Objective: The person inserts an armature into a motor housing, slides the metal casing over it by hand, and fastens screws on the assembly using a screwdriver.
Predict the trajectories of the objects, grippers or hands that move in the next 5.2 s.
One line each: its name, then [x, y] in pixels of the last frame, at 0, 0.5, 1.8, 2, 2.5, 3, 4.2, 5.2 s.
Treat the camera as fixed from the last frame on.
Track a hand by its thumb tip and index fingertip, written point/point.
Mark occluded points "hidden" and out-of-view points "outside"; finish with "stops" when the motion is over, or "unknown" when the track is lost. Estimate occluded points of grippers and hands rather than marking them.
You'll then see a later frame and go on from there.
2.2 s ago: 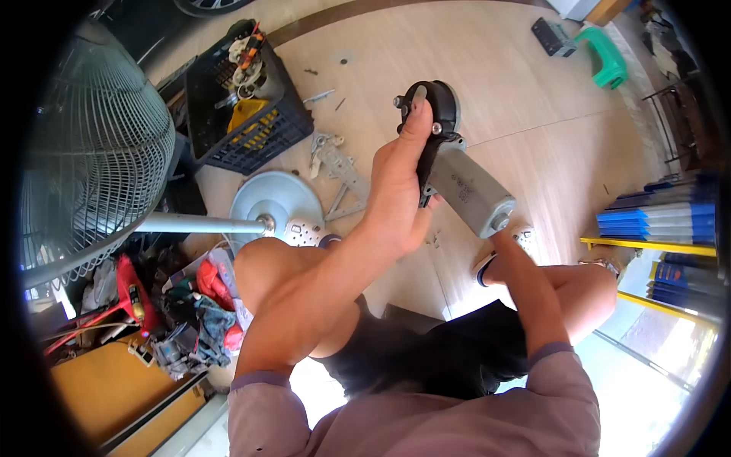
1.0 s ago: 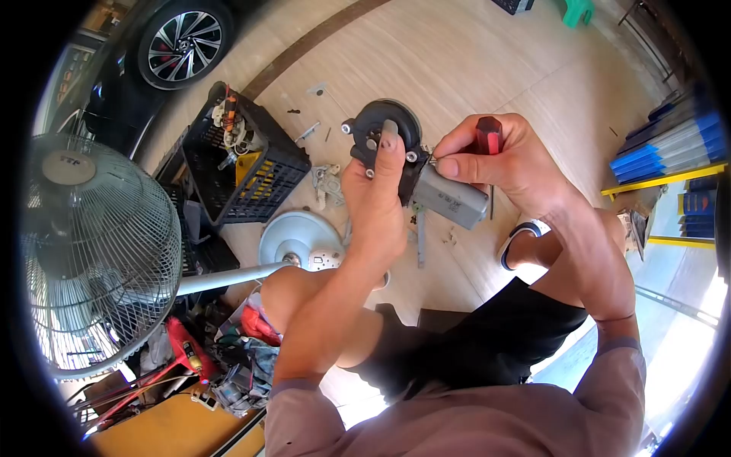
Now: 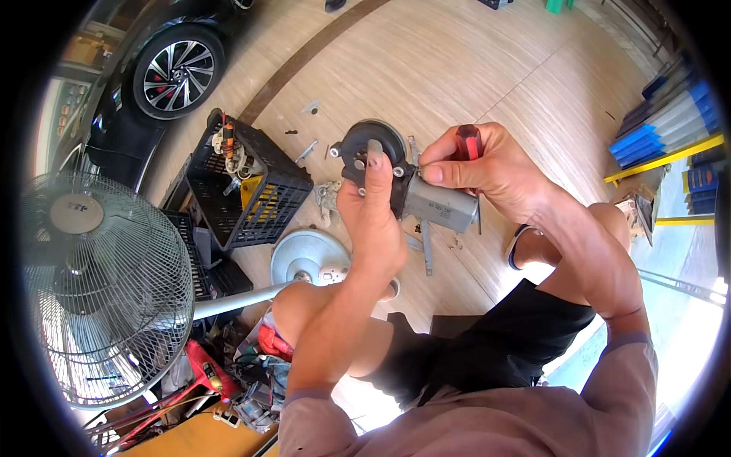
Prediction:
left hand: [363, 154]/[388, 160] [377, 161]/[385, 155] [391, 159]/[387, 146] [391, 159]/[385, 148] [404, 163]/[392, 150] [393, 166]/[388, 153] [387, 164]/[392, 155] [391, 159]/[397, 160]
right hand: [427, 173]/[426, 166] [427, 179]/[431, 173] [434, 170]/[432, 174] [431, 170]/[430, 174] [438, 178]/[437, 174] [433, 181]/[433, 180] [429, 167]/[437, 179] [425, 166]/[427, 179]

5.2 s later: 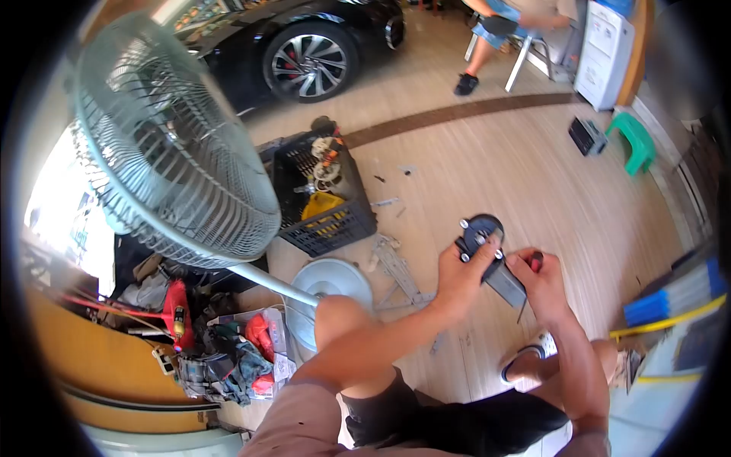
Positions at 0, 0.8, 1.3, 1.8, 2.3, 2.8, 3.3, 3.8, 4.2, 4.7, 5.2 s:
black and silver gear motor: [492, 260] [470, 238] [463, 235] [464, 234] [464, 235] [465, 232] [473, 238] [460, 229] stops
red-handled screwdriver: [532, 278] [557, 276] [544, 287] [540, 284] [542, 282] [544, 274] [560, 262] [547, 254] [544, 248] stops
left hand: [495, 242]/[493, 245] [448, 203]/[465, 217] [437, 198]/[459, 215] [438, 197]/[463, 215] [438, 196]/[461, 217] [444, 194]/[462, 211] [455, 203]/[467, 215] [440, 198]/[451, 207] [437, 199]/[445, 201] stops
right hand: [510, 257]/[506, 266] [571, 319]/[603, 289] [565, 321]/[590, 300] [551, 319]/[579, 308] [559, 317]/[583, 305] [558, 309]/[588, 294] [608, 269]/[618, 245] [588, 268]/[590, 254] [584, 264]/[587, 247] [587, 263]/[583, 252] [582, 266]/[582, 252]

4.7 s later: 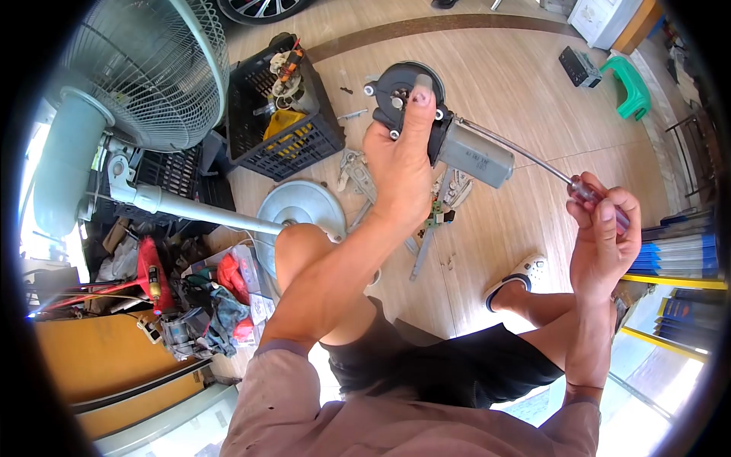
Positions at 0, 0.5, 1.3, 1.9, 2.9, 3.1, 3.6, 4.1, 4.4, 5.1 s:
black and silver gear motor: [441, 134] [442, 136] [425, 133] [426, 136] [429, 135] [429, 139] [427, 137] [428, 138] stops
red-handled screwdriver: [557, 174] [558, 175] [518, 201] [520, 204] [515, 203] stops
small metal screw: [459, 120] [459, 122] [445, 126] [448, 130] [451, 130] [452, 133] [448, 131] [450, 134] [450, 137] [454, 141]
left hand: [419, 92]/[427, 96] [425, 92]/[429, 95] [420, 88]/[419, 91] [429, 94]/[427, 94] [435, 95]/[432, 95] [436, 100]/[433, 96] [439, 100]/[432, 100] [440, 103]/[433, 104] [440, 110]/[431, 107] [442, 110]/[435, 110]
right hand: [613, 205]/[606, 190] [607, 207]/[604, 189] [558, 207]/[527, 237] [549, 234]/[535, 240] [522, 230]/[528, 212] [548, 223]/[519, 241] [520, 237]/[512, 233] [517, 233]/[525, 215] [524, 233]/[515, 223] [514, 228]/[524, 206]

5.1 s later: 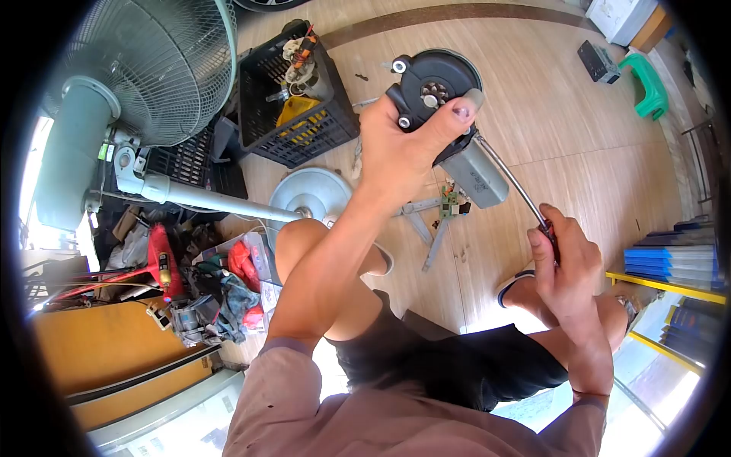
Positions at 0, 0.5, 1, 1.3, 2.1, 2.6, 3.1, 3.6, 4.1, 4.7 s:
black and silver gear motor: [453, 135] [449, 135] [456, 134] [448, 134] [454, 133] [456, 143] [464, 143] [458, 141] [459, 147] [410, 155]
red-handled screwdriver: [531, 206] [528, 218] [529, 202] [525, 213] [526, 209] [522, 207] [526, 190] [518, 184] [517, 190] [535, 185]
left hand: [467, 102]/[458, 101] [462, 101]/[453, 99] [470, 101]/[462, 103] [459, 105]/[452, 101] [466, 104]/[458, 99] [469, 117]/[463, 112] [476, 113]/[470, 111] [469, 109]/[461, 107] [470, 119]/[461, 113] [416, 97]/[426, 121]
right hand: [535, 230]/[546, 207] [551, 241]/[527, 241] [534, 226]/[546, 203] [547, 224]/[526, 231] [545, 221]/[523, 225] [525, 228]/[531, 212] [533, 204]/[542, 200] [524, 196]/[532, 206] [525, 199]/[534, 220] [515, 195]/[531, 210]

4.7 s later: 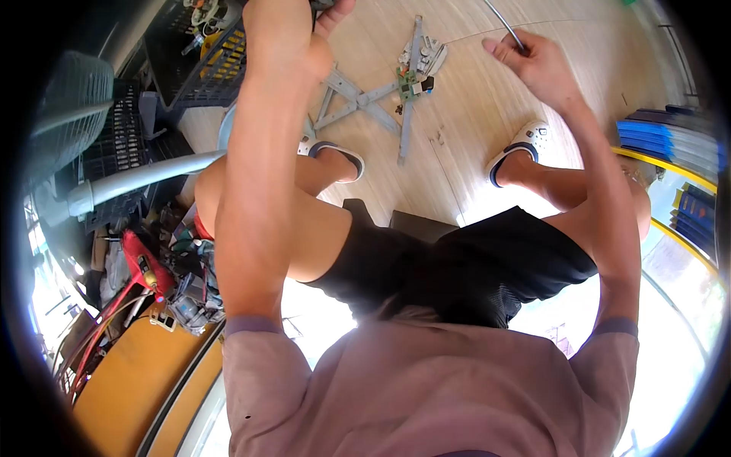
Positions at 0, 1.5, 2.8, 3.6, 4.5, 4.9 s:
black and silver gear motor: [320, 6] [340, 3] outside outside outside outside
red-handled screwdriver: [511, 31] [445, 130] outside outside outside outside
right hand: [488, 44]/[512, 62] [439, 143]/[447, 143] outside outside outside outside

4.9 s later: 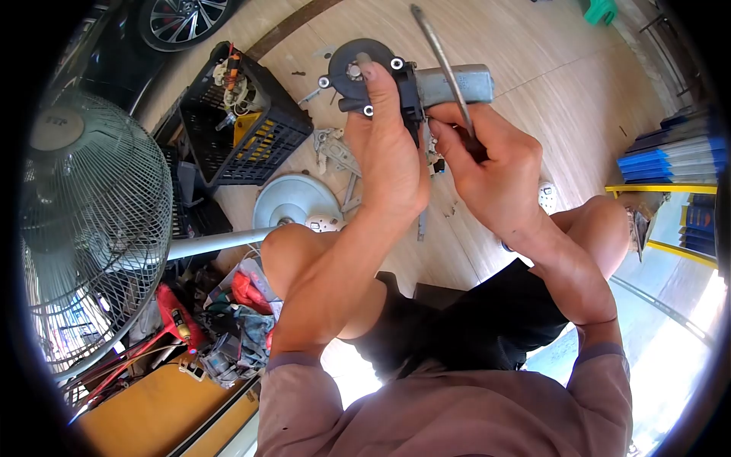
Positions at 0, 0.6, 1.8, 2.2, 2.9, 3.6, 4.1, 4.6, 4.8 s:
black and silver gear motor: [410, 87] [412, 90] [429, 96] [435, 96] [418, 87] [437, 94] [436, 94] [429, 87] [428, 87]
red-handled screwdriver: [455, 89] [472, 85] [447, 102] [477, 123] [536, 170] [453, 166] [494, 175] [494, 161] [503, 166]
small metal screw: [427, 118] [428, 119] [431, 122] hidden hidden hidden [445, 123] [446, 113] [448, 114]
left hand: [364, 65]/[398, 72] [369, 66]/[404, 82] [381, 72]/[428, 91] [394, 67]/[430, 89] [378, 64]/[407, 82] [399, 69]/[430, 86] [384, 69]/[432, 86] [377, 62]/[426, 89] [379, 62]/[426, 88]
right hand: [440, 131]/[442, 113] [437, 132]/[443, 118] [447, 133]/[445, 115] [459, 157]/[455, 135] [483, 156]/[483, 146] [458, 141]/[457, 125] [454, 133]/[462, 123] [452, 123]/[461, 112] [453, 125]/[462, 111]

